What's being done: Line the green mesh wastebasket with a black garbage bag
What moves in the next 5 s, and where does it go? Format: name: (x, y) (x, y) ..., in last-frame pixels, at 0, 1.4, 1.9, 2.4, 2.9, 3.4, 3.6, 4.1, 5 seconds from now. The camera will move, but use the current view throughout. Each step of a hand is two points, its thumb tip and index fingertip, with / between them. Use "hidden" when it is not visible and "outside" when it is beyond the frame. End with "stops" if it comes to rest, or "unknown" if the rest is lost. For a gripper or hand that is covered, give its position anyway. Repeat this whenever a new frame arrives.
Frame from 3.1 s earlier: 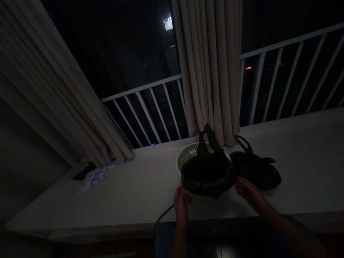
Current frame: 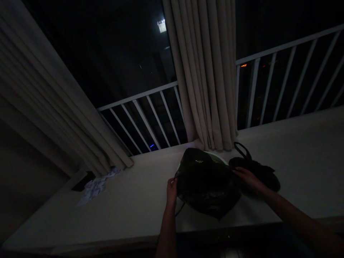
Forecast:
black garbage bag: (207, 186) (209, 188) (209, 187) (208, 190) (208, 190) (209, 192) (210, 192) (210, 193) (208, 190)
left hand: (177, 177)/(176, 179) (182, 172)/(182, 173) (178, 174)/(178, 176) (178, 174)/(177, 179) (178, 178)/(175, 176) (185, 177)/(185, 170) (182, 178)/(184, 171) (183, 177)/(185, 174) (180, 172)/(181, 171)
right hand: (231, 171)/(232, 171) (222, 170)/(218, 168) (231, 167)/(231, 166) (232, 167)/(232, 166) (233, 168)/(232, 165) (222, 171)/(219, 167) (223, 174)/(220, 170) (225, 179)/(221, 175) (230, 166)/(228, 165)

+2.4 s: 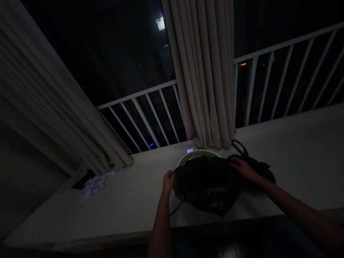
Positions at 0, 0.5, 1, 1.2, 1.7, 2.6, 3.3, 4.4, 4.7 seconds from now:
left hand: (177, 171)/(175, 175) (177, 174)/(174, 173) (183, 173)/(184, 167) (181, 175)/(183, 168) (182, 173)/(183, 171) (178, 169)/(180, 168) (177, 163)/(178, 166) (181, 161)/(182, 161) (180, 157)/(181, 159)
right hand: (229, 163)/(229, 163) (229, 164)/(229, 161) (219, 167)/(217, 163) (220, 170)/(217, 166) (221, 175)/(218, 171) (227, 162)/(225, 161) (226, 160)/(225, 161) (215, 157)/(215, 158) (214, 154)/(215, 156)

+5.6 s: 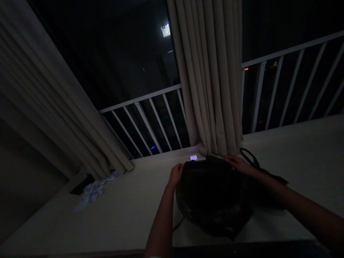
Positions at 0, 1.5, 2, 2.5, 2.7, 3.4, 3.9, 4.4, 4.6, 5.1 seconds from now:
left hand: (183, 164)/(185, 169) (185, 160)/(186, 163) (187, 159)/(187, 165) (191, 159)/(191, 161) (190, 158)/(190, 157) (191, 159)/(194, 158) (194, 164)/(192, 162) (188, 156)/(189, 159) (187, 154)/(189, 156) (187, 157)/(188, 161)
right hand: (224, 159)/(223, 162) (216, 155)/(217, 159) (215, 156)/(218, 161) (215, 155)/(214, 156) (216, 155)/(216, 156) (217, 155)/(216, 155) (217, 154)/(218, 156) (218, 155)/(219, 158) (217, 154)/(217, 156) (216, 153)/(215, 156)

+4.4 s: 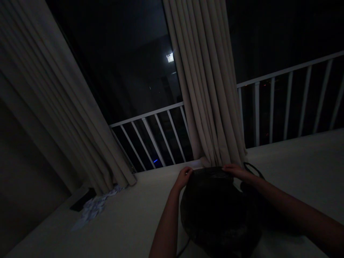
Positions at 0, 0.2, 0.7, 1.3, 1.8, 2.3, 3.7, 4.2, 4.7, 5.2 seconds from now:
right hand: (222, 169)/(223, 172) (221, 168)/(221, 170) (220, 167)/(219, 170) (217, 165)/(217, 165) (216, 167)/(216, 167) (217, 171)/(216, 170) unknown

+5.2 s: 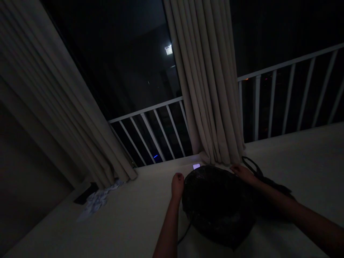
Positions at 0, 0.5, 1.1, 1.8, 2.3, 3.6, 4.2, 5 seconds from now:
black garbage bag: (218, 205) (220, 203) (220, 202) (219, 204) (219, 204) (220, 197) (215, 199) (215, 199)
left hand: (184, 176)/(185, 175) (220, 168)/(223, 168) (219, 165)/(220, 168) (226, 166)/(224, 170) (226, 165)/(224, 167) (250, 207)/(237, 203) (250, 224)/(242, 218) (256, 217)/(243, 208)
right hand: (230, 169)/(230, 171) (229, 174)/(224, 171) (235, 174)/(227, 173) (242, 181)/(237, 185) (246, 182)/(240, 185) (255, 187)/(249, 183) (238, 181)/(232, 176) (237, 186)/(234, 177)

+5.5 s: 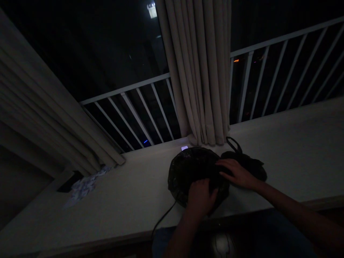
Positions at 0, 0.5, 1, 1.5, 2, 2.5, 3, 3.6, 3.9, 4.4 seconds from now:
left hand: (216, 190)/(211, 182) (200, 209)/(201, 196) (192, 201)/(191, 189) (171, 189)/(168, 179) (165, 188)/(164, 179) (170, 188)/(171, 184) (163, 183)/(171, 181) (167, 178)/(174, 180) (162, 184)/(164, 184) (171, 175)/(168, 171)
right hand: (220, 173)/(215, 165) (212, 206)/(206, 200) (207, 208)/(200, 195) (191, 207)/(191, 201) (184, 200)/(184, 190) (179, 201)/(178, 195) (178, 202)/(179, 189) (181, 201)/(182, 198) (182, 207)/(183, 195) (178, 203)/(183, 198)

